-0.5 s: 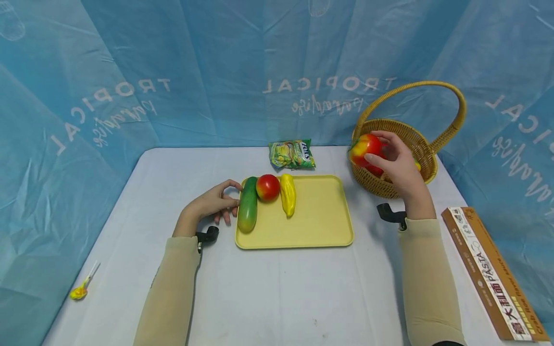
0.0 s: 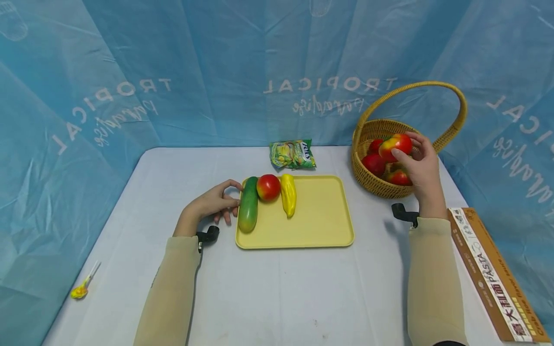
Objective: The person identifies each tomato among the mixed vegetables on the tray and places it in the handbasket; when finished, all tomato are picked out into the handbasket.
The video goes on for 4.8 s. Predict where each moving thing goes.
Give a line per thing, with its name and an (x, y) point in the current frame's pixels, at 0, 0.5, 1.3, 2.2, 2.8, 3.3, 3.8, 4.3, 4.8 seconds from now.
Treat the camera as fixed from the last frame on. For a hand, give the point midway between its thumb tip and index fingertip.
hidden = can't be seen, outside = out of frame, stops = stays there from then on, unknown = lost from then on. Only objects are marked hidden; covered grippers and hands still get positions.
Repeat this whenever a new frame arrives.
right hand: (392, 142) (399, 144) (402, 143) (350, 137) (279, 159) (262, 173) (257, 177) stops

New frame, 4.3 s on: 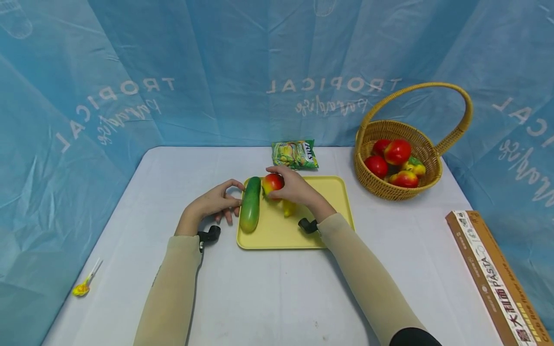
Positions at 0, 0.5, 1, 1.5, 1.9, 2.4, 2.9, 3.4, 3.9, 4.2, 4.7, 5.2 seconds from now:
red and yellow tomato: (273, 186) (271, 185) (272, 178) (281, 173) (296, 169) (323, 161) (364, 153) (392, 154) (396, 156) (397, 159) (376, 161) (376, 161)
right hand: (262, 182) (260, 181) (264, 172) (275, 167) (290, 165) (320, 157) (361, 148) (388, 149) (391, 152) (392, 154) (395, 152) (400, 149)

